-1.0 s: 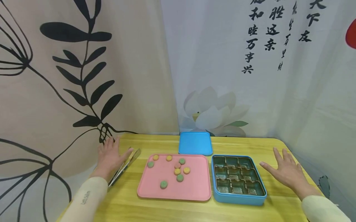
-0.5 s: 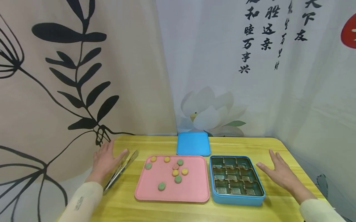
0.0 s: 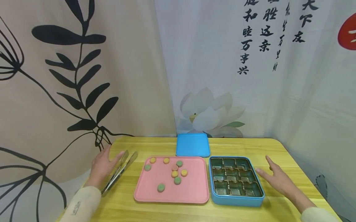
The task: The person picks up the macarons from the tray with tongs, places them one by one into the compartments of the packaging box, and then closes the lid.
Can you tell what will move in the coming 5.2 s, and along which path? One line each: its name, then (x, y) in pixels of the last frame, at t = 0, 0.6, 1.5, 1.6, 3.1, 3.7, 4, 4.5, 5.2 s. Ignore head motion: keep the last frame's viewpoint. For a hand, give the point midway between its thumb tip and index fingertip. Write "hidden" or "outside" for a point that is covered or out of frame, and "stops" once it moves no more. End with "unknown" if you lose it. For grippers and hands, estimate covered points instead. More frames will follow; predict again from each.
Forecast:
metal tongs: (120, 171) (120, 171) (120, 171) (120, 171) (120, 169) (120, 169) (120, 169) (119, 163) (122, 157)
left hand: (112, 148) (110, 154) (110, 166) (111, 167) (114, 175) (114, 176) (113, 175) (111, 171) (115, 164)
right hand: (259, 162) (253, 174) (250, 182) stops

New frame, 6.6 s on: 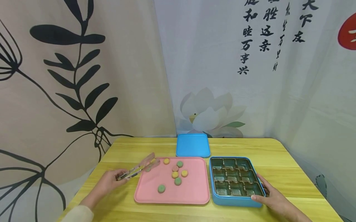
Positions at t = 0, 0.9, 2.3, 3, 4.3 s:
metal tongs: (137, 170) (139, 188) (141, 194) (141, 191) (171, 170)
left hand: (126, 177) (125, 194) (128, 200) (128, 197) (158, 176)

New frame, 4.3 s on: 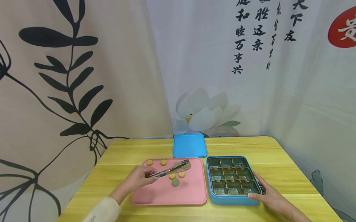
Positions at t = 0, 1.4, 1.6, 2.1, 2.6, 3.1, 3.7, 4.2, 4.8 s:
metal tongs: (169, 171) (199, 182) (198, 182) (187, 173) (167, 172) (153, 180) (153, 187) stops
green macaron: hidden (218, 181) (217, 191) stops
left hand: (155, 178) (182, 188) (181, 186) (173, 179) (154, 177) (139, 186) (140, 192) stops

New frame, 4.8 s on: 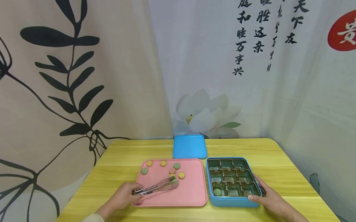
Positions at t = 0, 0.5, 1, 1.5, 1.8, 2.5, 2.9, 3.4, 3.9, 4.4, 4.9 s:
metal tongs: (155, 189) (154, 188) (155, 187) (158, 183) (163, 180) (184, 174) (200, 175) (212, 180) (209, 178) (197, 174) (176, 170)
green macaron: (175, 183) (174, 181) (174, 180) (177, 177) (182, 174) (203, 170) (218, 171) (232, 178) (233, 193) stops
left hand: (141, 195) (141, 195) (142, 193) (146, 189) (150, 186) (169, 180) (184, 181) (195, 185) (192, 184) (181, 180) (162, 176)

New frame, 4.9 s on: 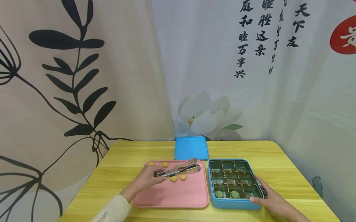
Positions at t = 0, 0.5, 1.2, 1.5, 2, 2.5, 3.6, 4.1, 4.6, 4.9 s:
metal tongs: (177, 171) (159, 173) (151, 180) (153, 182) (156, 183) (157, 183) (156, 182) (161, 179) (174, 174) (188, 171)
yellow macaron: (174, 179) (174, 179) (174, 179) (174, 179) (174, 179) (174, 179) (173, 176) (179, 173) (192, 169) (206, 167)
left hand: (164, 177) (146, 178) (138, 186) (139, 188) (142, 190) (143, 189) (142, 189) (148, 185) (160, 181) (172, 177)

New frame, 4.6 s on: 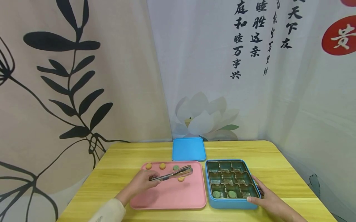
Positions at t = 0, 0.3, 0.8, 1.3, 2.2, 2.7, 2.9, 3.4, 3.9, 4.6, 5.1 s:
metal tongs: (172, 175) (185, 172) (209, 175) (228, 182) (222, 177) (203, 169) (194, 166) (172, 164) (160, 173) (162, 181) (163, 182)
yellow macaron: (190, 170) (203, 168) (229, 172) (248, 181) (247, 196) stops
left hand: (157, 182) (170, 178) (192, 181) (209, 186) (204, 183) (189, 175) (181, 171) (160, 170) (147, 179) (148, 187) (150, 188)

